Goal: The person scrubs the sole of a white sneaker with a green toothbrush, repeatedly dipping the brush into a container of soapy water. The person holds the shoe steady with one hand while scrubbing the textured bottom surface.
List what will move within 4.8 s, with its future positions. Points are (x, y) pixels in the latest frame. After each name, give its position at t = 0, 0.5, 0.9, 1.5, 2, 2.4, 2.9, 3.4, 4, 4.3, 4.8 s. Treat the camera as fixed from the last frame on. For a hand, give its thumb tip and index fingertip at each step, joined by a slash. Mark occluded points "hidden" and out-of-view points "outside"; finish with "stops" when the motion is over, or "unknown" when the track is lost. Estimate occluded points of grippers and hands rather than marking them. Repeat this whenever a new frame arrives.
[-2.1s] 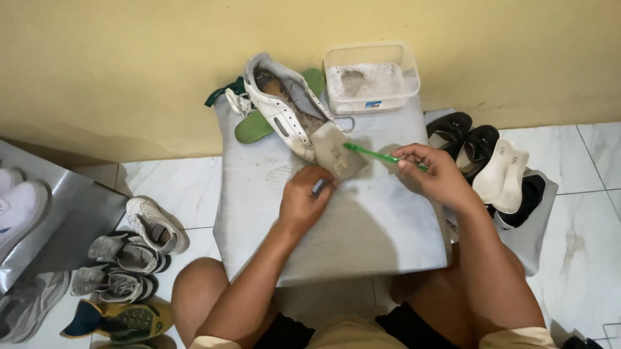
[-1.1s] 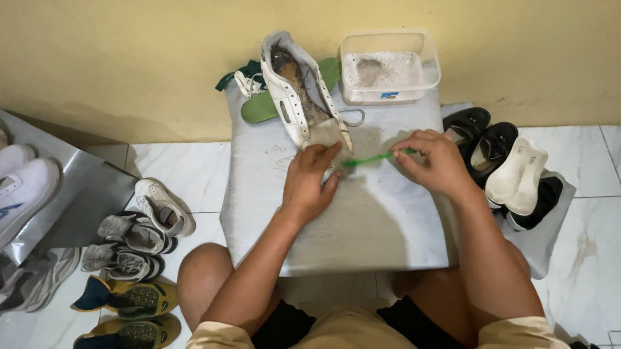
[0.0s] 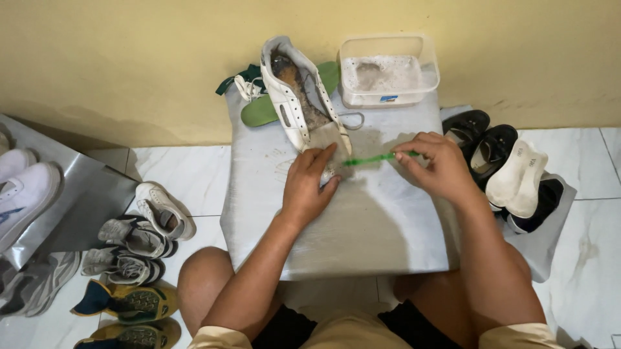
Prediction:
green toothbrush: (382, 157) (382, 166) (383, 172) (383, 171) (384, 171) (384, 167) (385, 167) (385, 165) (387, 165) (381, 158) (379, 157)
right hand: (397, 157)/(392, 153) (398, 165)/(394, 161) (394, 169)/(393, 169) (393, 169)/(396, 168) (393, 169)/(394, 169) (397, 165)/(396, 164) (397, 166)/(397, 164) (396, 164)/(398, 162) (400, 165)/(399, 163) (394, 159)/(393, 156) (392, 159)/(392, 156)

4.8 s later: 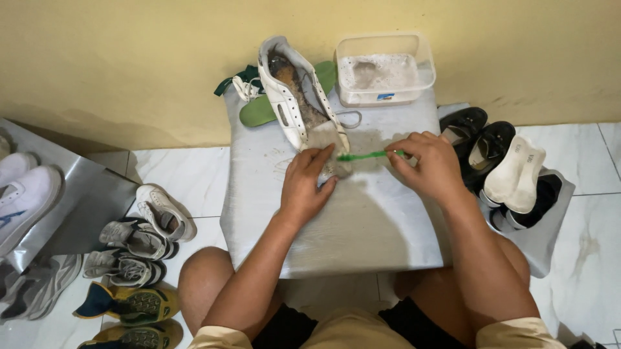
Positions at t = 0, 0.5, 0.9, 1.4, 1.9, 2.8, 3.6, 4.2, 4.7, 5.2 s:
green toothbrush: (376, 154) (374, 154) (380, 148) (384, 167) (383, 168) (365, 132) (369, 137) (365, 152) (362, 153) (359, 166)
left hand: (334, 177)/(331, 146) (334, 177)/(331, 145) (334, 176)/(331, 146) (332, 180)/(332, 147) (322, 183)/(324, 144) (313, 173)/(321, 130) (318, 174)/(315, 130) (316, 169)/(313, 135) (322, 169)/(308, 150) (320, 170)/(312, 147)
right hand: (389, 156)/(389, 153) (390, 155)/(386, 152) (396, 150)/(389, 145) (399, 165)/(392, 163) (398, 166)/(391, 161) (380, 130)/(374, 127) (386, 137)/(378, 136) (383, 149)/(376, 149) (383, 150)/(370, 149) (374, 161)/(366, 161)

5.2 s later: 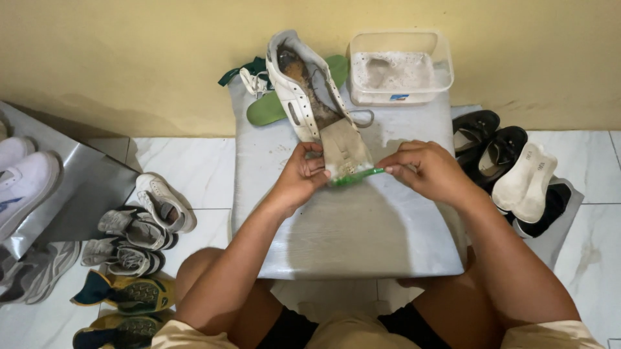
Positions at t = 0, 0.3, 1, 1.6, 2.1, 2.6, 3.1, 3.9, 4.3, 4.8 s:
green toothbrush: (372, 173) (372, 171) (412, 79) (395, 90) (421, 90) (416, 91) (430, 93) (428, 97) (417, 93) (426, 94)
right hand: (388, 169)/(380, 168) (394, 164)/(381, 165) (433, 83)/(422, 70) (404, 100)/(402, 87) (424, 92)/(420, 85) (424, 94)/(417, 89) (445, 101)/(441, 96) (436, 106)/(432, 103) (422, 101)/(418, 99) (435, 105)/(433, 100)

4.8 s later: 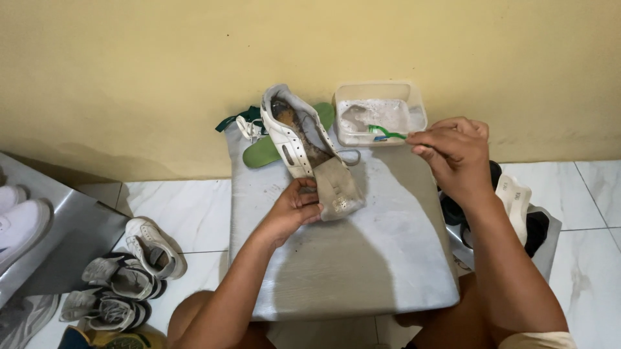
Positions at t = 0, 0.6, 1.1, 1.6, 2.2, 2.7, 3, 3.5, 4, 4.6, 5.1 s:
green toothbrush: (402, 137) (403, 138) (403, 137) (394, 145) (363, 189) (365, 201) (362, 206) (362, 210) (363, 207) (362, 200) (359, 201)
right hand: (411, 146)/(408, 142) (408, 144)/(407, 142) (412, 143)/(410, 143) (437, 158)/(436, 164) (394, 210)/(388, 188) (381, 198)/(378, 206) (376, 203)/(371, 205) (378, 208)/(372, 208) (379, 207)/(376, 206) (378, 203)/(374, 200) (375, 203)/(369, 200)

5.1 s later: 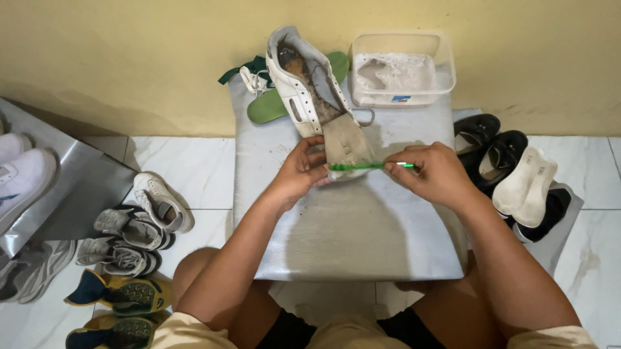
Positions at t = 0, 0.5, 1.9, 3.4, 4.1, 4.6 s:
green toothbrush: (372, 166) (372, 162) (371, 160) (386, 151) (413, 143) (400, 158)
right hand: (389, 168)/(382, 165) (392, 165)/(387, 161) (388, 161)/(385, 158) (404, 153)/(399, 150) (430, 152)/(425, 145) (421, 161)/(416, 156)

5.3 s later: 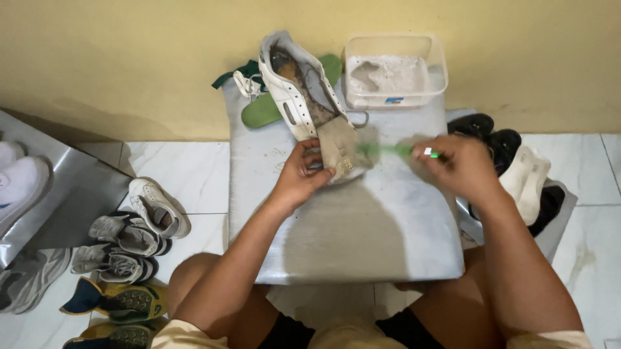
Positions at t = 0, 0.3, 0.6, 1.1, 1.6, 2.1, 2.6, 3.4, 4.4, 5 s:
green toothbrush: (398, 150) (393, 154) (391, 153) (389, 153) (397, 140) (393, 147) (385, 160) (398, 151) (391, 151) (392, 151)
right hand: (419, 151)/(413, 145) (415, 156)/(408, 151) (412, 157)/(407, 151) (410, 159)/(402, 150) (416, 148)/(409, 139) (410, 152)/(406, 145) (401, 164)/(395, 158) (413, 157)/(407, 151) (410, 154)/(399, 149) (411, 149)/(401, 144)

